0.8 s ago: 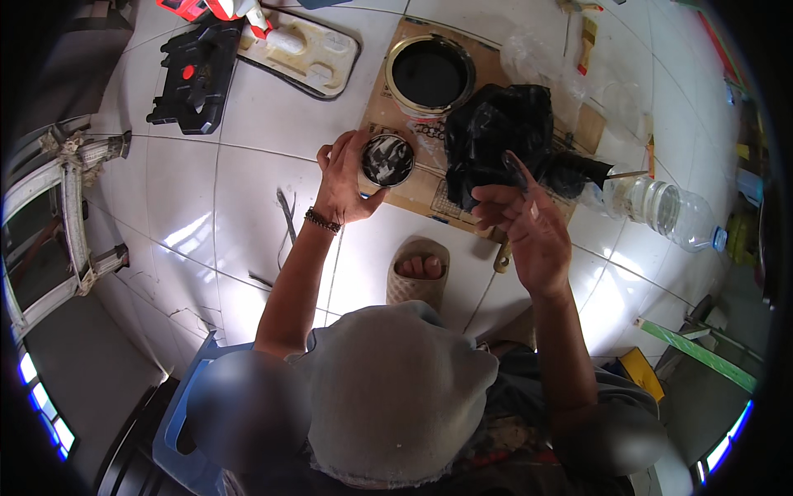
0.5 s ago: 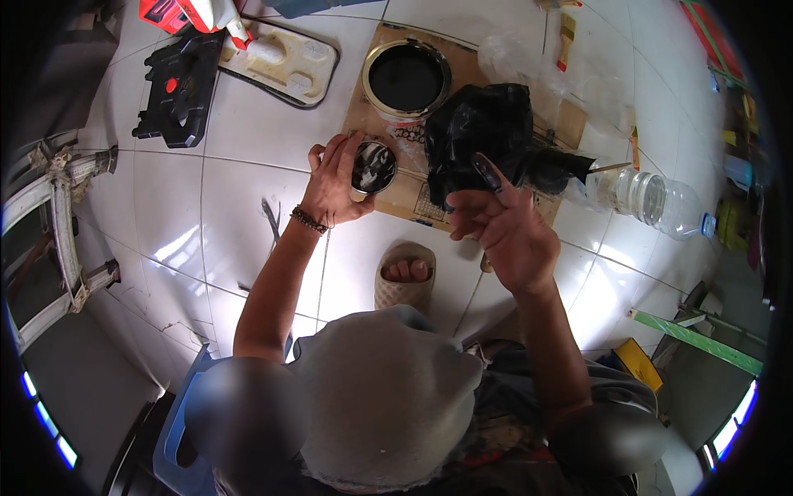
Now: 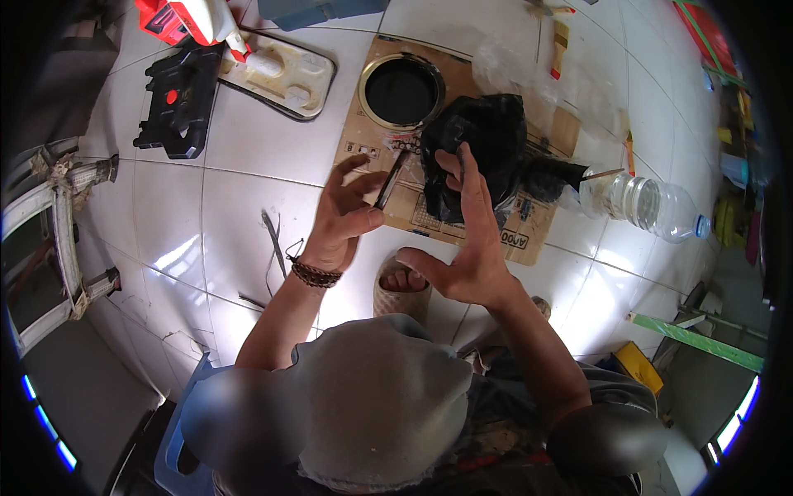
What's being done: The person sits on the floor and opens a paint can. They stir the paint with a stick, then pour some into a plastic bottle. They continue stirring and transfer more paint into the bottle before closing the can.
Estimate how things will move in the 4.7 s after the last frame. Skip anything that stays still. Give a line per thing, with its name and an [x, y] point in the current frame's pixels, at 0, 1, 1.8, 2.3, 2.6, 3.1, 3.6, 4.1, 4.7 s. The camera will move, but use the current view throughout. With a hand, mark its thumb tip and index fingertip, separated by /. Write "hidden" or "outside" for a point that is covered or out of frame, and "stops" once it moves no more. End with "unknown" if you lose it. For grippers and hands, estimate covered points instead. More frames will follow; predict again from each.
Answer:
round paint can lid: [392, 180] [391, 85] [400, 89] [400, 91] [401, 96] [402, 98] [400, 106] [394, 104] [460, 89]
left hand: [377, 214]/[364, 156] [339, 149]/[322, 127] [351, 68]/[292, 38] [385, 89]/[325, 45] [389, 100]/[336, 58] [392, 100]/[344, 69] [395, 114]/[349, 66] [390, 111]/[344, 71] outside
right hand: [410, 250]/[467, 143] [384, 126]/[404, 5] [390, 93]/[478, 26] [392, 101]/[476, 32] [394, 107]/[476, 33] [398, 102]/[477, 35] [408, 114]/[461, 35] [392, 114]/[469, 50] unknown

